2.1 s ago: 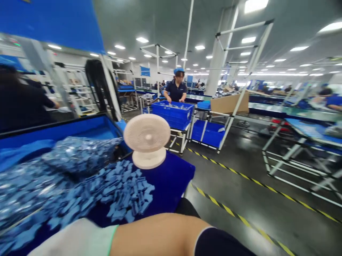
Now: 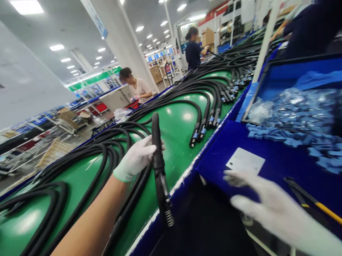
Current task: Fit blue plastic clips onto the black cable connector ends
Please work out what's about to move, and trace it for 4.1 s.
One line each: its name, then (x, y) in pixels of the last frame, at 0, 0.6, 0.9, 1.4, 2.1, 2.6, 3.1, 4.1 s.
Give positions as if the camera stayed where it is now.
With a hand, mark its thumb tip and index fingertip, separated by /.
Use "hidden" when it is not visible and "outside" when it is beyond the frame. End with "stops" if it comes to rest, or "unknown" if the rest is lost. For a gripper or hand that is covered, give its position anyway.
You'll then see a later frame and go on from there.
yellow and black pliers: (313, 203) (313, 203) (299, 191) (266, 184) (259, 187) (254, 179) (276, 181) (283, 195)
black cable with connector: (158, 153) (204, 173) (201, 171) (202, 160) (205, 162) (209, 160) (209, 161) (205, 171)
left hand: (157, 147)/(163, 140) (239, 199)/(245, 200) (245, 183)/(248, 176) (251, 167)/(251, 161) (261, 173)/(262, 161) (279, 166)/(282, 160) (280, 162)/(277, 158) (265, 204)/(273, 169)
right hand: (226, 206)/(218, 175) (295, 235)/(285, 222) (329, 217)/(327, 212) (292, 207)/(265, 174) (290, 215)/(282, 210) (285, 203)/(280, 196) (306, 215)/(298, 194) (279, 219)/(275, 176)

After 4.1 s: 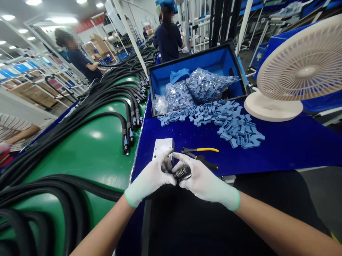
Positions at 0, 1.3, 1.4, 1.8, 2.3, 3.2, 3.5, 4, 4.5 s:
black cable with connector: (118, 197) (107, 153) (106, 147) (100, 137) (108, 119) (116, 118) (117, 117) (118, 115) (110, 140)
blue plastic clip: hidden hidden hidden (211, 135) (203, 135) (152, 142) (144, 145) (129, 148) (92, 171)
right hand: (182, 183)/(170, 155) (200, 140)/(208, 121) (192, 142)/(195, 123) (209, 140)/(206, 138) (206, 138)/(203, 133) (160, 145)/(159, 142) (156, 148)/(151, 145) (145, 152)/(156, 151) (148, 151)/(150, 152)

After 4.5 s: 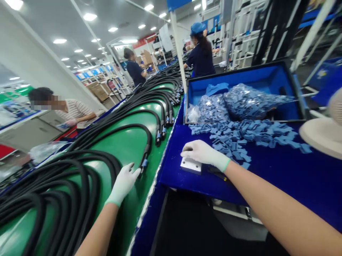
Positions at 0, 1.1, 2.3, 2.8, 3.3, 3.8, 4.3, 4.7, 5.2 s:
yellow and black pliers: (215, 173) (215, 173) (199, 171) (196, 171) (211, 172) (230, 173) (255, 175) stops
black cable with connector: (116, 169) (140, 168) (142, 173) (144, 173) (150, 174) (153, 170) (157, 168) (157, 179) (163, 164)
left hand: (140, 169)/(135, 166) (176, 192)/(183, 191) (184, 169)/(183, 163) (186, 169)/(189, 164) (199, 164)/(200, 155) (202, 162)/(205, 153) (201, 170)/(206, 161) (204, 181)/(213, 176) (187, 174)/(194, 179)
right hand: (182, 154)/(183, 156) (199, 221)/(193, 215) (216, 191)/(198, 180) (210, 187)/(195, 174) (210, 186)/(207, 187) (213, 184)/(212, 186) (214, 187)/(209, 168) (211, 194)/(203, 167) (206, 196)/(207, 180)

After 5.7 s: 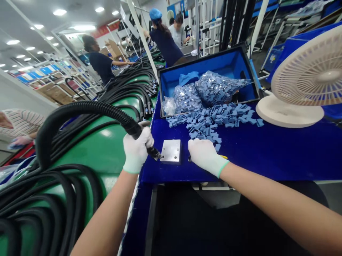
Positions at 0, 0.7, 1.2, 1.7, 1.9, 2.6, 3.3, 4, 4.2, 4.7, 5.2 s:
yellow and black pliers: (223, 158) (223, 158) (223, 158) (223, 158) (223, 158) (223, 158) (196, 161) (169, 165) (170, 165) (176, 163) (179, 164)
black cable with connector: (119, 116) (136, 114) (134, 112) (122, 149) stops
black cable with connector: hidden hidden hidden (83, 181) (89, 242) (19, 185) (101, 197) (106, 181) (108, 180) (111, 180) (119, 174)
blue plastic clip: hidden (171, 146) (155, 148) (117, 190) (117, 190) (117, 190) (117, 190) hidden hidden hidden hidden
left hand: (151, 129)/(150, 125) (159, 131)/(158, 128) (154, 132)/(154, 132) unknown
right hand: (192, 153)/(192, 149) (173, 150)/(167, 148) (158, 155)/(166, 151) (168, 159)/(157, 144) (165, 157)/(159, 144) (113, 242)/(104, 213) (205, 169)/(208, 171) (180, 176)/(157, 165) (181, 177)/(164, 175) (185, 173)/(175, 170) (187, 176)/(181, 173)

